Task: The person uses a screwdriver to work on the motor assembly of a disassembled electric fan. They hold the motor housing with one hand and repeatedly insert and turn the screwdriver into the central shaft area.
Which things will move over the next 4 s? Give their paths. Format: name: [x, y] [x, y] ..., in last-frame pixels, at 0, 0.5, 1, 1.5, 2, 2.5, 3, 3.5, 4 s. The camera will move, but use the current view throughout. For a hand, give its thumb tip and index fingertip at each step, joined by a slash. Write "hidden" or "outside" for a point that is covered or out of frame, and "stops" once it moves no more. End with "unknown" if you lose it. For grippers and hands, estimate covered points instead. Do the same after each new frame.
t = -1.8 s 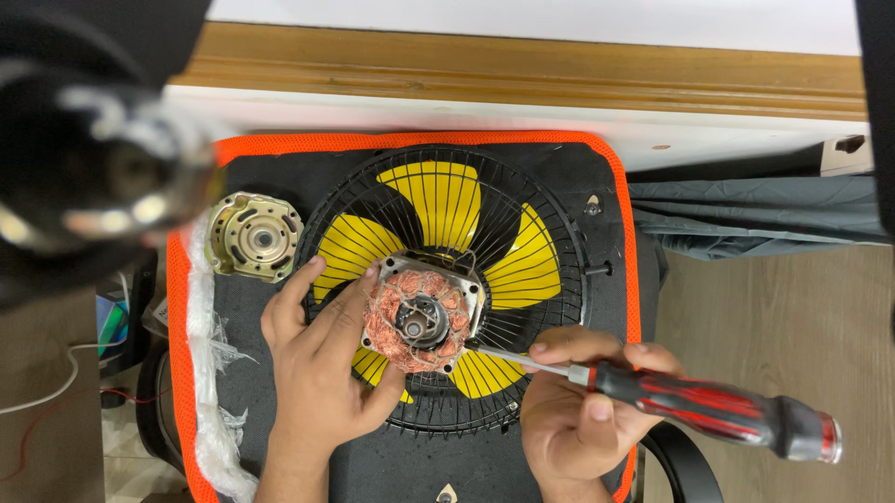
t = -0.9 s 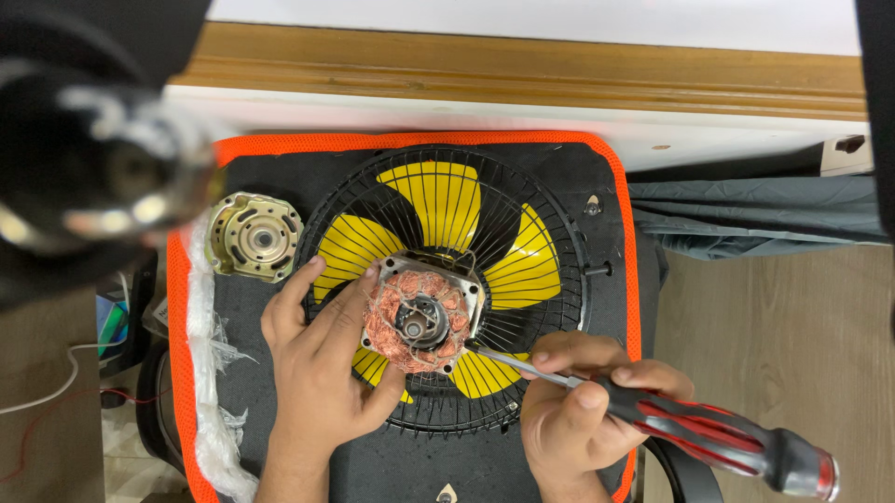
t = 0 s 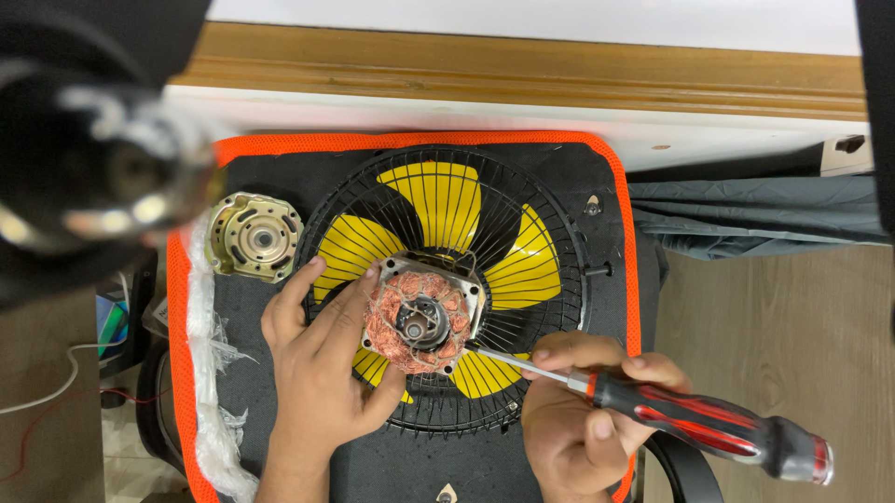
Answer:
right hand: [602, 413]/[638, 358] [593, 404]/[626, 368] [587, 396]/[623, 366] [593, 394]/[625, 361] [599, 408]/[633, 356] [599, 416]/[642, 358] [592, 397]/[621, 366] [595, 395]/[623, 364] [609, 411]/[626, 360]

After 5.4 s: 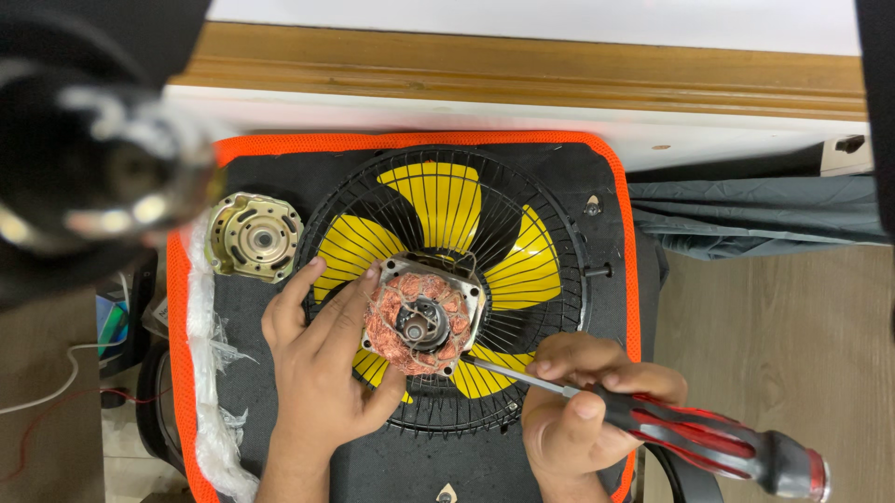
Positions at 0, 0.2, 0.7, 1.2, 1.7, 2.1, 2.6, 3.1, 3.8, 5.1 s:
red and black screwdriver: [647, 419] [645, 412] [647, 411] [644, 413] [645, 406] [643, 410] [645, 407] [641, 419] [643, 410] [635, 382]
right hand: [587, 398]/[616, 374] [602, 424]/[624, 367] [589, 397]/[617, 375] [611, 432]/[634, 359] [595, 394]/[620, 372] [606, 425]/[630, 361] [591, 399]/[620, 375] [622, 440]/[611, 372] [609, 417]/[616, 374] [674, 425]/[639, 339]

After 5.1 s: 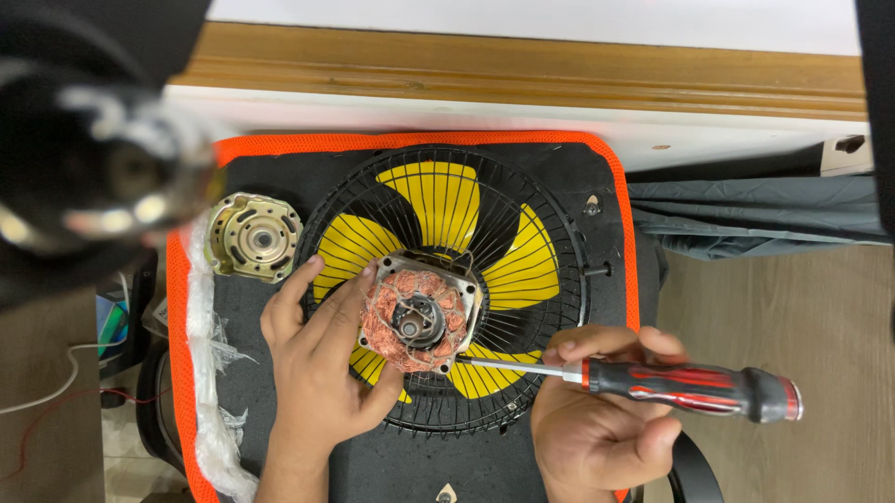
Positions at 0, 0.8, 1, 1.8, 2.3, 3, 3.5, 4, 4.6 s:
red and black screwdriver: [633, 381] [645, 339] [638, 340] [605, 319] [605, 321] [598, 343] [607, 360] [612, 338] [603, 316]
left hand: [398, 358]/[367, 273] [370, 363]/[345, 285] [314, 318]/[300, 270] [332, 307]/[320, 276] [331, 306]/[321, 277] [333, 307]/[321, 278] [332, 305]/[320, 276] [363, 320]/[334, 293] [346, 312]/[322, 288]
right hand: [673, 425]/[638, 339] [676, 355]/[658, 322] [642, 344]/[650, 321] [692, 324]/[662, 310] [695, 336]/[701, 289] [687, 351]/[695, 329] [702, 388]/[722, 372] [689, 378]/[732, 360] [677, 353]/[707, 326]

